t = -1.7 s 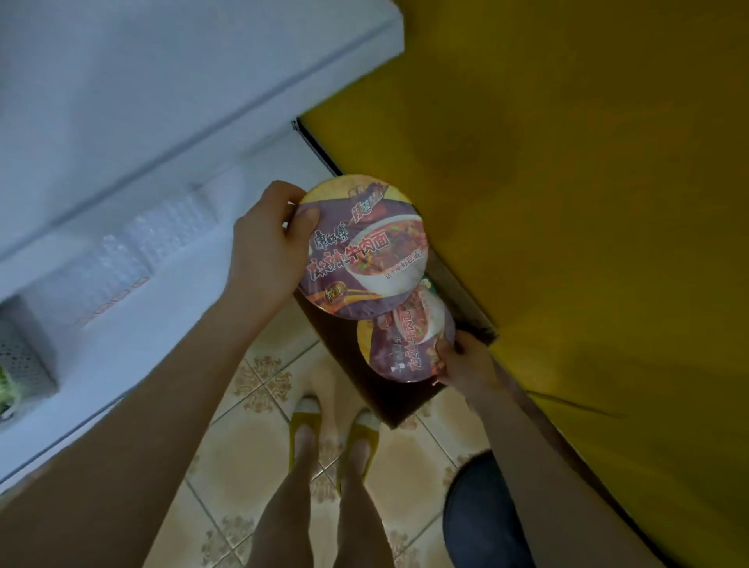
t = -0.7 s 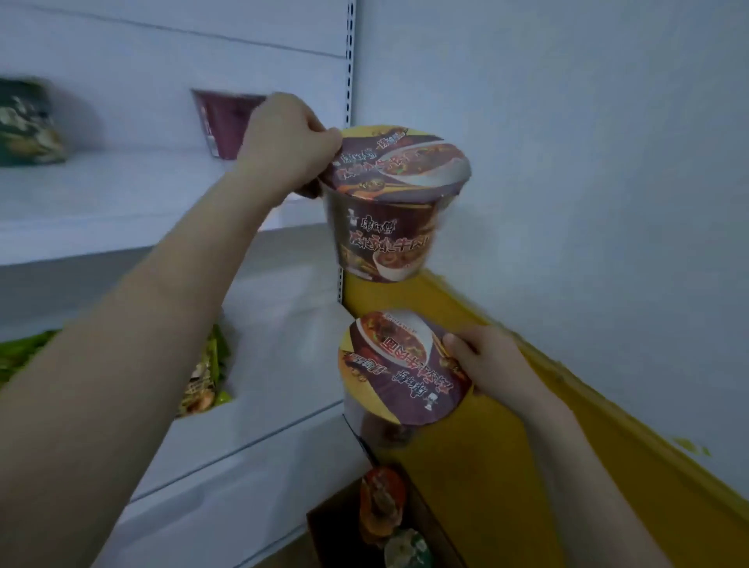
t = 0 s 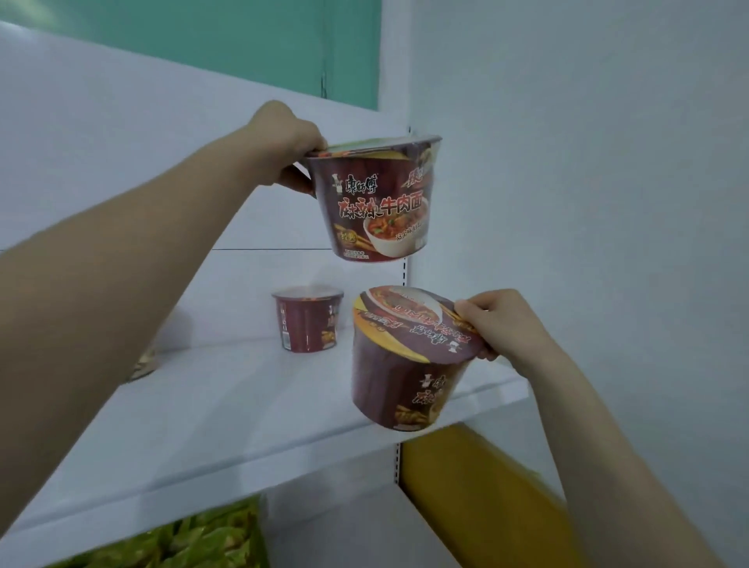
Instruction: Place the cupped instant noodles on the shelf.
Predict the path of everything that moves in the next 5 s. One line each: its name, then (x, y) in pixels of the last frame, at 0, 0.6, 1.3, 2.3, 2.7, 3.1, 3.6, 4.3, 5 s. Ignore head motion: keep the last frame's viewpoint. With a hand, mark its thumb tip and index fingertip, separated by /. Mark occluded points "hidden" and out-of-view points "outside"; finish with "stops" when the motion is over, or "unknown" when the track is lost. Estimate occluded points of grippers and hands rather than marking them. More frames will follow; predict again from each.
maroon instant noodle cup: (374, 197) (347, 231) (347, 257) (346, 263) stops
maroon instant noodle cup: (414, 356) (371, 309) (373, 300) (375, 308) stops
left hand: (318, 158)/(316, 155) (310, 205)/(309, 204) (313, 230)/(316, 230) (341, 222)/(323, 232) (352, 327)/(342, 333) (466, 513)/(435, 526) outside outside outside
right hand: (460, 305)/(462, 330) (416, 293)/(413, 303) (395, 285)/(397, 289) (414, 279)/(416, 283) (415, 277)/(414, 289) (488, 388)/(491, 400) outside outside outside

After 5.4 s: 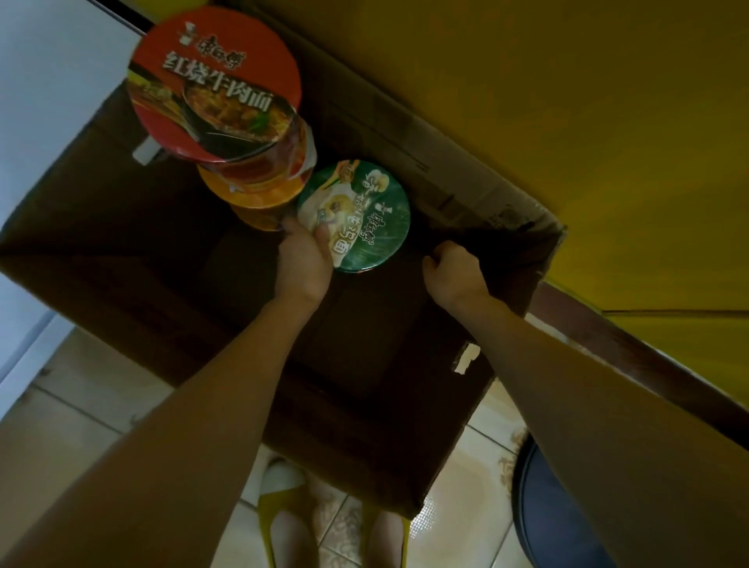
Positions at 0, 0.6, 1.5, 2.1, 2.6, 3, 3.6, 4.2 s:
green instant noodle cup: (353, 217) (260, 275) hidden hidden hidden hidden hidden hidden
green instant noodle cup with yellow label: hidden (364, 225) (383, 292) hidden hidden hidden hidden hidden
left hand: (322, 220)/(296, 213) (227, 256)/(217, 263) unknown
right hand: (427, 253)/(430, 253) (395, 238)/(408, 249) (436, 221)/(442, 235) unknown

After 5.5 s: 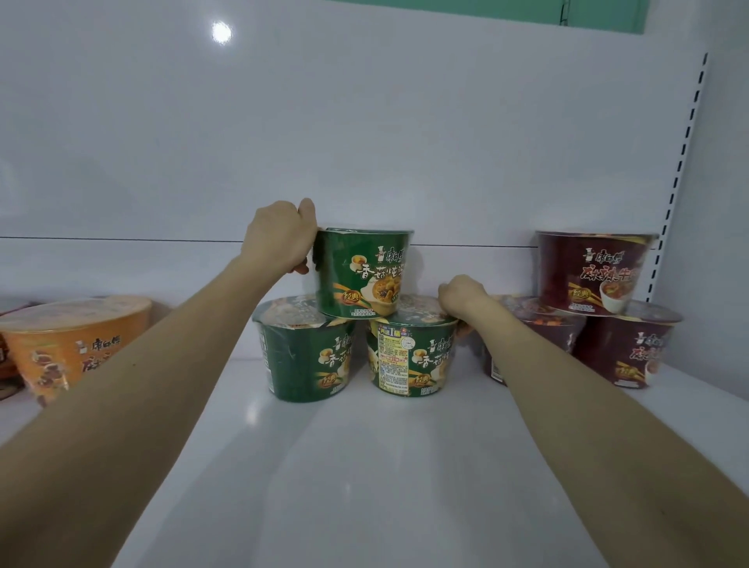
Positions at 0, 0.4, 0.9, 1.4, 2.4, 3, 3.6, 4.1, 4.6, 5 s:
left hand: (301, 202)/(305, 247) (343, 247)/(319, 268) (575, 460)/(527, 469) unknown
right hand: (447, 293)/(445, 311) (454, 270)/(453, 284) (583, 272)/(570, 277) outside outside outside outside outside outside unknown

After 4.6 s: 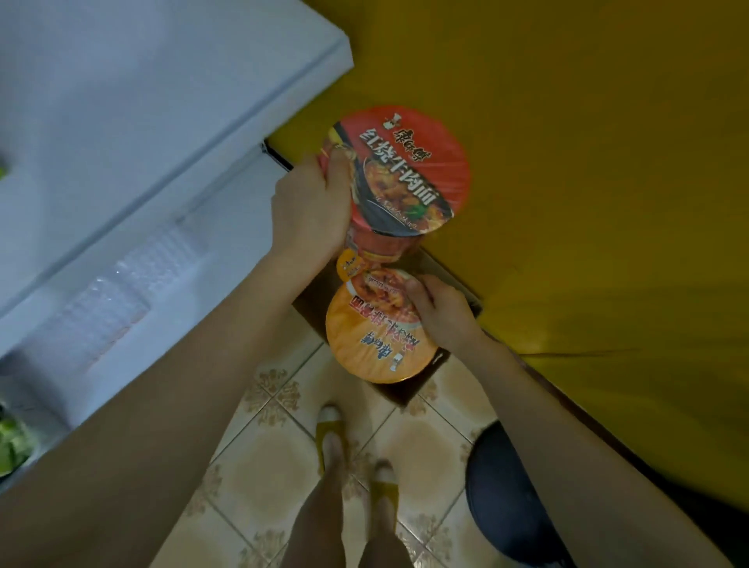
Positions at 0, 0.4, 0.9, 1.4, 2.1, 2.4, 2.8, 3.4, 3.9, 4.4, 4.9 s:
orange instant noodle cup: (382, 327) outside hidden hidden hidden hidden hidden hidden hidden hidden hidden
right hand: (408, 278)/(406, 285) (387, 368)/(385, 374) unknown

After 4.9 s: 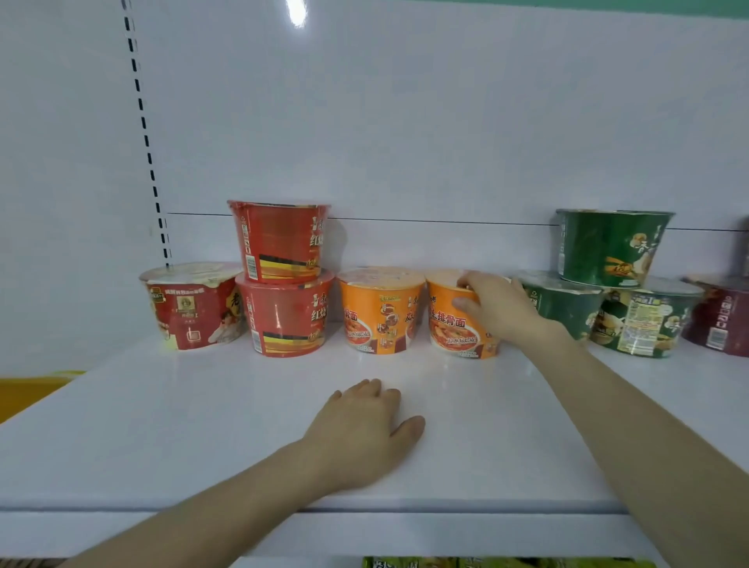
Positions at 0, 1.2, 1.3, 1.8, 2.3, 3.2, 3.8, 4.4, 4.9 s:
left hand: (417, 416)/(387, 416) outside outside unknown
right hand: (455, 295)/(459, 287) (662, 414)/(651, 421) outside unknown

